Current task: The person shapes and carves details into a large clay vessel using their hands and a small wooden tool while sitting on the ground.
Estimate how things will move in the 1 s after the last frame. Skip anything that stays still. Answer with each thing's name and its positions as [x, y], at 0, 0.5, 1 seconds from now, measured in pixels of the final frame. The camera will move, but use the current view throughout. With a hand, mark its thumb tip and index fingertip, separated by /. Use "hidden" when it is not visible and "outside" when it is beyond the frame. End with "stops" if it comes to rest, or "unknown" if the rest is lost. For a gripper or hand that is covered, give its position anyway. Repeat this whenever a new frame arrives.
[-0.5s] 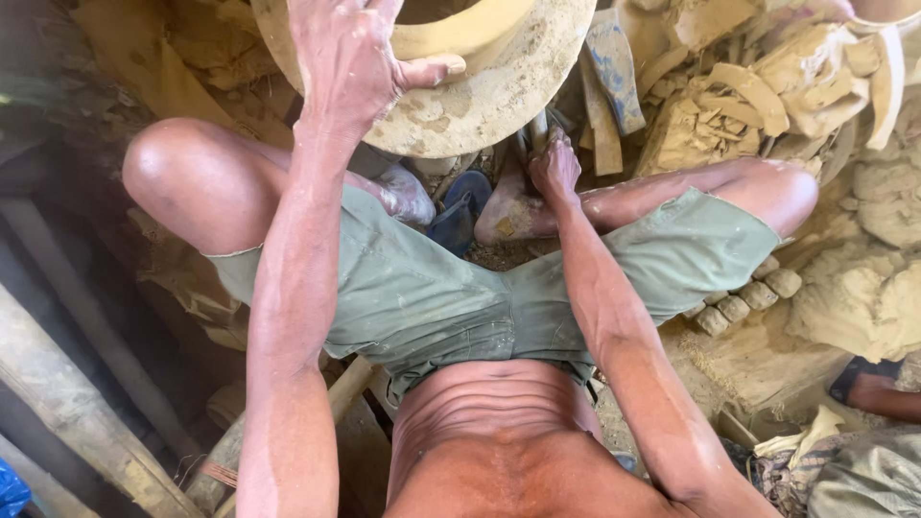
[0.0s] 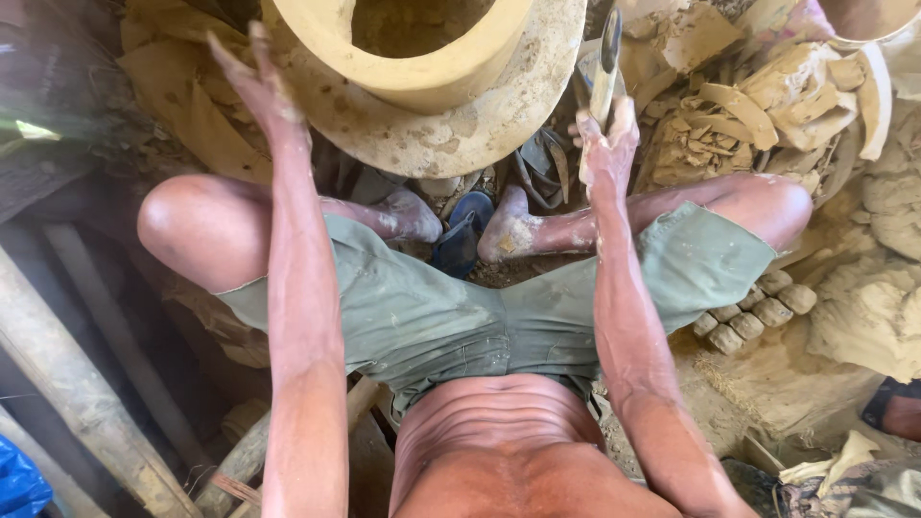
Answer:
small wooden carving tool: [603, 83] [595, 37] [582, 49]
left hand: [261, 29]/[202, 22] [310, 81]/[296, 70] [313, 82]/[300, 74]
right hand: [584, 109]/[597, 96] [583, 71]/[608, 18] [575, 83]/[593, 33]

